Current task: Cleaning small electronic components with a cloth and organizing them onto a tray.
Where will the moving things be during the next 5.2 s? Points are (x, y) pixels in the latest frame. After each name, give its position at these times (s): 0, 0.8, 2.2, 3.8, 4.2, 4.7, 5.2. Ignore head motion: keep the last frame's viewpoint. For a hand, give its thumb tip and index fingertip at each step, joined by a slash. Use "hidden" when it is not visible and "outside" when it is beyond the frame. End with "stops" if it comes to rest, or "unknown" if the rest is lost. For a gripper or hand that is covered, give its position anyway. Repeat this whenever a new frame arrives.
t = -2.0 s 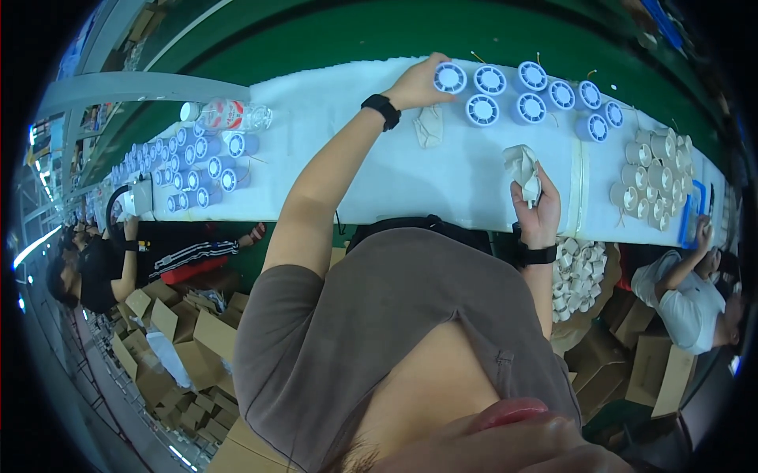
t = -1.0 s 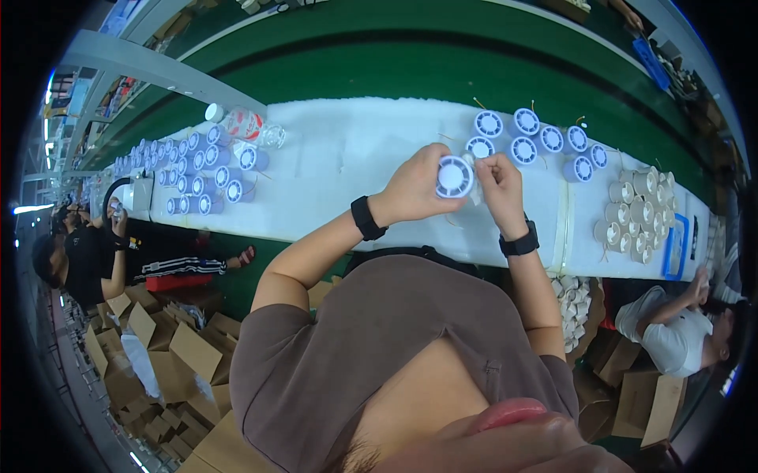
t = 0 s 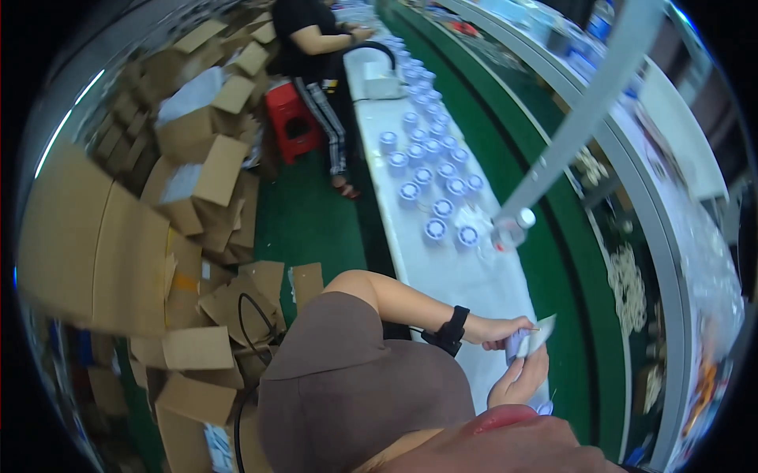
white wiping cloth: (540, 333) (492, 362) hidden (502, 421) (488, 457) (527, 400) (522, 398)
lavender cylindrical component: (519, 345) (517, 348) (490, 323) hidden hidden hidden hidden
lavender cylindrical component: (527, 409) (527, 409) (527, 409) (527, 409) (522, 410) (515, 398) (522, 376)
left hand: (530, 319)/(518, 344) (517, 342)/(528, 328) (482, 333)/(524, 310) (507, 388)/(525, 378) (509, 412)/(529, 404) (500, 403)/(525, 394) (509, 381)/(531, 366)
right hand: (529, 363)/(541, 349) (510, 354)/(511, 343) (492, 349)/(485, 346) (508, 429)/(512, 419) (488, 461)/(494, 458) (518, 404)/(521, 406) (519, 395)/(519, 397)

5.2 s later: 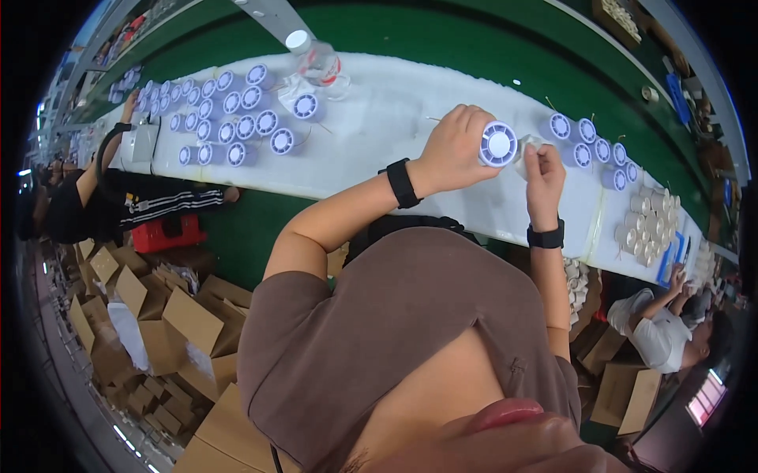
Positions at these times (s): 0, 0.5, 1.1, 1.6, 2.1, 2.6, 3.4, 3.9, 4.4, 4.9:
white wiping cloth: (527, 154) (512, 148) (500, 132) (471, 146) (485, 182) (510, 144) (437, 106) (420, 142) (481, 155) (503, 176)
lavender cylindrical component: (497, 144) (475, 138) (481, 150) (459, 130) (485, 144) (489, 149) (404, 145) (307, 153) (225, 69) hidden
left hand: (495, 158)/(494, 126) (484, 157)/(473, 124) (470, 135)/(470, 121) (456, 107)/(476, 138) (463, 123)/(474, 111) (491, 145)/(485, 116) (425, 167)/(397, 90) (339, 162)/(284, 110) (240, 66)/(219, 60) (232, 52)/(217, 50)
right hand: (521, 153)/(524, 155) (514, 146)/(518, 145) (498, 141)/(483, 151) (493, 165)/(494, 131) (501, 155)/(496, 144) (494, 161)/(487, 150) (458, 106)/(458, 95) (421, 124)/(425, 130) (492, 144)/(485, 147) (517, 169)/(510, 168)

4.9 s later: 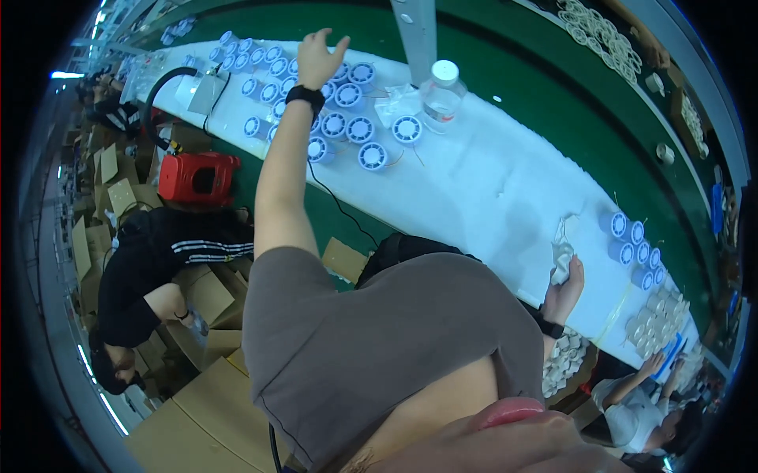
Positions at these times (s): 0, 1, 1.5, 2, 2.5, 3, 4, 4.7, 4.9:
white wiping cloth: (561, 260) (607, 282) (586, 244) (611, 260) (594, 287) (620, 270) hidden (523, 205) (527, 202)
lavender cylindrical component: (615, 223) (597, 243) (581, 246) (592, 256) (606, 269) (594, 264) (594, 268) (316, 123) (226, 117)
left hand: (347, 41)/(330, 31) (590, 254)/(600, 232) (571, 259)/(584, 239) (598, 253)/(582, 238) (608, 265)/(605, 250) (603, 243)/(591, 275) (603, 270)/(602, 240) (306, 124)/(291, 121) (238, 107)/(216, 115)
right hand: (575, 258)/(570, 256) (616, 280)/(612, 278) (576, 258)/(581, 255) (616, 270)/(617, 264) (607, 271)/(597, 272) (621, 282)/(628, 264) (590, 277)/(583, 260) (533, 186)/(517, 187) (535, 192)/(526, 191)

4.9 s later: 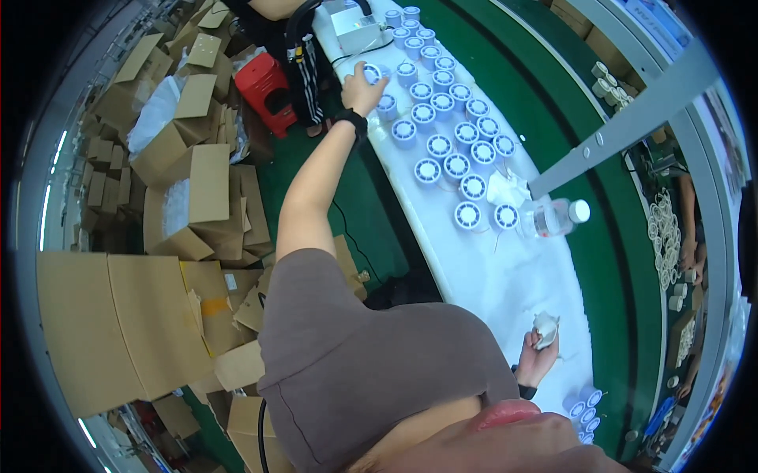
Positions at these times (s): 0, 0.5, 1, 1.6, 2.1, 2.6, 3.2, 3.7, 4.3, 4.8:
white wiping cloth: (545, 329) (550, 326) (551, 374) (548, 440) (556, 414) (569, 417) (585, 430) (546, 433) (581, 418) (549, 343)
lavender cylindrical component: (372, 74) (383, 89) stops
lavender cylindrical component: (574, 407) (574, 407) (574, 407) (559, 407) (549, 409) (555, 403) (566, 410) (571, 431) (568, 396) (517, 254)
left hand: (389, 76)/(363, 64) (381, 62)/(360, 58) (583, 354)/(586, 351) (549, 409)/(570, 400) (540, 412)/(563, 403) (560, 406)/(557, 397) (580, 393)/(562, 417) (570, 437)/(588, 421) (575, 398)/(584, 388) (513, 248)/(505, 226)
right hand: (555, 325)/(550, 320) (560, 328)/(555, 321) (551, 384)/(555, 375) (546, 439)/(547, 440) (553, 414)/(554, 415) (559, 417)/(564, 417) (577, 441)/(587, 431) (560, 428)/(566, 418) (566, 426)/(574, 421) (579, 333)/(554, 333)

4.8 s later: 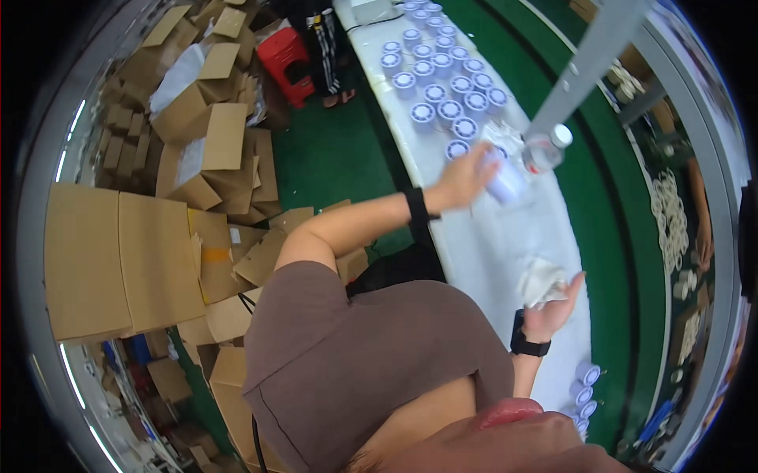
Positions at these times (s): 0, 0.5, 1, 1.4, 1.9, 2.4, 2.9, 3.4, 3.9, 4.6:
white wiping cloth: (541, 283) (548, 289) (560, 267) (551, 287) (525, 422) (582, 378) (557, 393) (542, 391) (589, 388) (525, 396)
lavender cylindrical component: (503, 177) (373, 27) (391, 36) hidden hidden hidden hidden hidden hidden hidden
lavender cylindrical component: (589, 374) (589, 374) (589, 374) (589, 374) (589, 367) (564, 376) (577, 356) (552, 387) (557, 378) (559, 395)
left hand: (497, 166)/(491, 151) (384, 31)/(371, 19) (378, 15)/(365, 17) (514, 221)/(516, 227) (575, 369)/(598, 358) (553, 385)/(576, 379) (578, 359)/(586, 337) (551, 385)/(570, 368) (570, 357)/(570, 372) (571, 378)/(574, 370)
right hand: (575, 275)/(546, 269) (570, 295)/(556, 282) (578, 273)/(566, 260) (555, 290)/(556, 277) (531, 427)/(536, 423) (568, 390)/(579, 384) (564, 401)/(560, 392) (570, 385)/(557, 363) (574, 413)/(586, 390) (552, 389)/(551, 378)

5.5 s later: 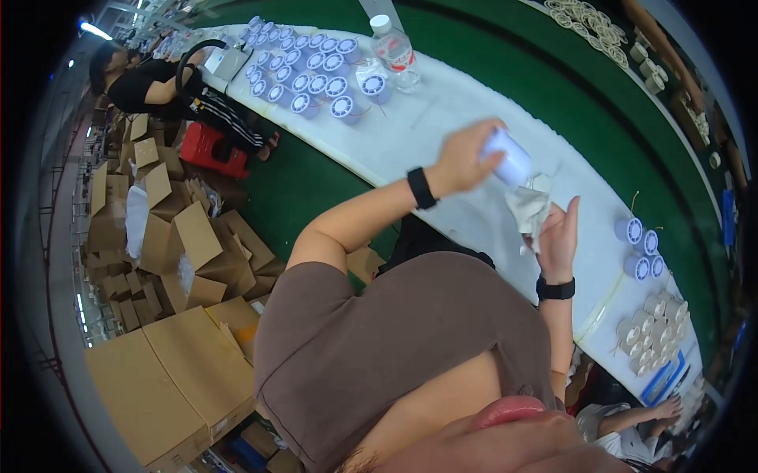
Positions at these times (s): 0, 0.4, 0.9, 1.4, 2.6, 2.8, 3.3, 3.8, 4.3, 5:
white wiping cloth: (529, 207) (556, 200) (550, 191) (566, 197) (587, 289) (616, 297) (610, 238) (611, 235) (595, 229) (573, 270)
lavender cylindrical component: (506, 156) (400, 103) stops
lavender cylindrical component: (630, 231) (630, 231) (630, 231) (630, 231) (628, 226) (622, 235) (601, 230) (590, 227) (589, 237) (588, 252)
left hand: (501, 154)/(502, 129) (418, 112)/(404, 93) (545, 194)/(551, 188) (558, 208)/(560, 213) (615, 231)/(635, 213) (608, 243)/(629, 225) (589, 246)/(599, 214) (596, 220)/(586, 212) (586, 212)/(584, 225) (586, 244)/(582, 230)
right hand: (565, 197)/(535, 199) (590, 198)/(570, 177) (569, 205)/(554, 188) (585, 209)/(571, 194) (598, 299)/(597, 289) (612, 302)/(615, 295) (605, 249)/(608, 240) (602, 244)/(603, 237) (595, 255)/(607, 240) (582, 262)/(581, 252)

